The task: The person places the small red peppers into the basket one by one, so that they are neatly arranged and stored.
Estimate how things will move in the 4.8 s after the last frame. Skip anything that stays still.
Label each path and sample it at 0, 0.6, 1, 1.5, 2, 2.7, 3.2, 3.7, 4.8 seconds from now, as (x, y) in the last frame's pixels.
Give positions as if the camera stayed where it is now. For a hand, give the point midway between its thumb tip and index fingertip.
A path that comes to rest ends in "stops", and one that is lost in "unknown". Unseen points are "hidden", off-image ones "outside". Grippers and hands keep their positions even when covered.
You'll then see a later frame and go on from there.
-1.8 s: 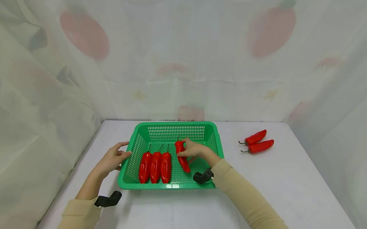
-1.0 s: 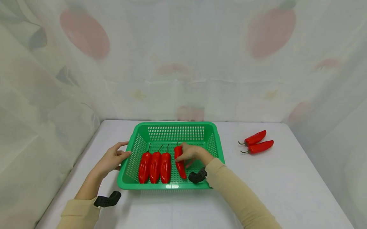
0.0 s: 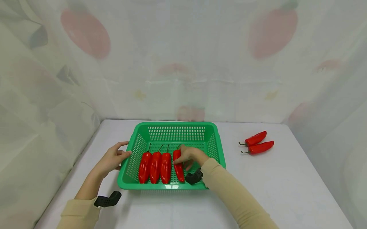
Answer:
right hand: (172, 157) (170, 158) (171, 158) (173, 156) (173, 153) (179, 145) (187, 138) unknown

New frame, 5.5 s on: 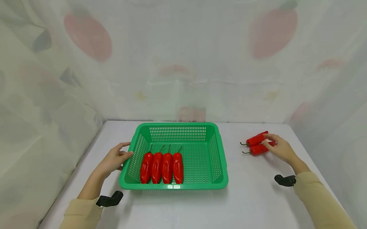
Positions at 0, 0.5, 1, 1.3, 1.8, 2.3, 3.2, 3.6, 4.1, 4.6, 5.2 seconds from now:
red chili pepper: (262, 148) (262, 148) (261, 149) (260, 149) (259, 151) (259, 151) (256, 149) (253, 145) (251, 141) (245, 139) (237, 135)
right hand: (261, 139) (261, 147) (260, 149) (259, 149) (257, 152) (255, 153) (253, 151) (251, 148) (248, 144) (241, 138) (232, 134)

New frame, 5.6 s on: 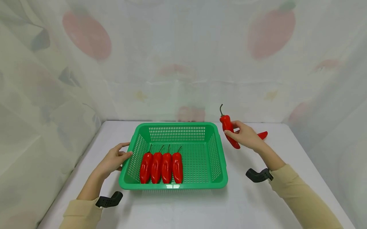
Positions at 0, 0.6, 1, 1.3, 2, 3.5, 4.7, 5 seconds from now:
red chili pepper: (229, 132) (218, 133) (210, 138) (206, 139) (195, 146) (188, 163) (188, 167) (188, 167)
right hand: (223, 129) (212, 130) (204, 134) (200, 135) (189, 142) (182, 161) (183, 166) (185, 166)

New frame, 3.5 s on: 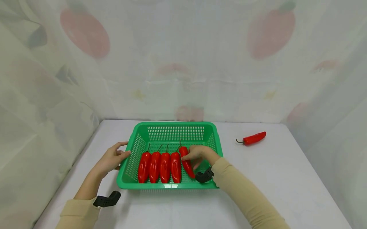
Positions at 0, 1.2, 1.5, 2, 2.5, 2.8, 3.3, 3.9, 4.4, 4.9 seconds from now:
right hand: (180, 161) (182, 165) (184, 166) (185, 167) (186, 161) (186, 151) (186, 140) (202, 125) (222, 122) (237, 126)

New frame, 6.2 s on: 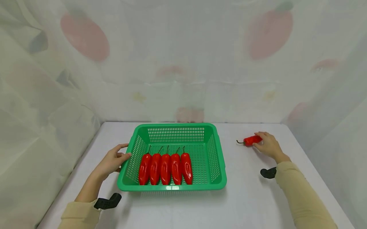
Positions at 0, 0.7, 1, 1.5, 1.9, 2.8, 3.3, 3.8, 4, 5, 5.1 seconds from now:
red chili pepper: (254, 140) (253, 141) (252, 142) (253, 142) (252, 142) (251, 137) (246, 133) (239, 131) (236, 130) (219, 131) (217, 132)
right hand: (251, 140) (250, 141) (249, 141) (249, 141) (248, 142) (247, 137) (242, 132) (235, 127) (232, 126) (213, 126) (212, 127)

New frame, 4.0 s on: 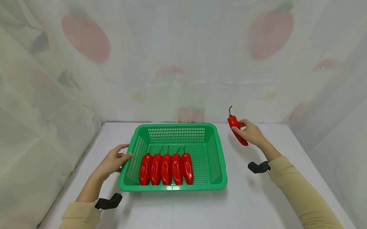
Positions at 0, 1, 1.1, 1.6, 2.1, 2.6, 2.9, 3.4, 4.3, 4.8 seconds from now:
red chili pepper: (236, 130) (220, 131) (218, 132) (211, 136) (205, 141) (201, 147) (198, 150) (196, 155) (198, 163) (198, 166)
right hand: (232, 126) (214, 126) (212, 127) (206, 131) (200, 136) (195, 141) (192, 144) (190, 145) (191, 158) (191, 160)

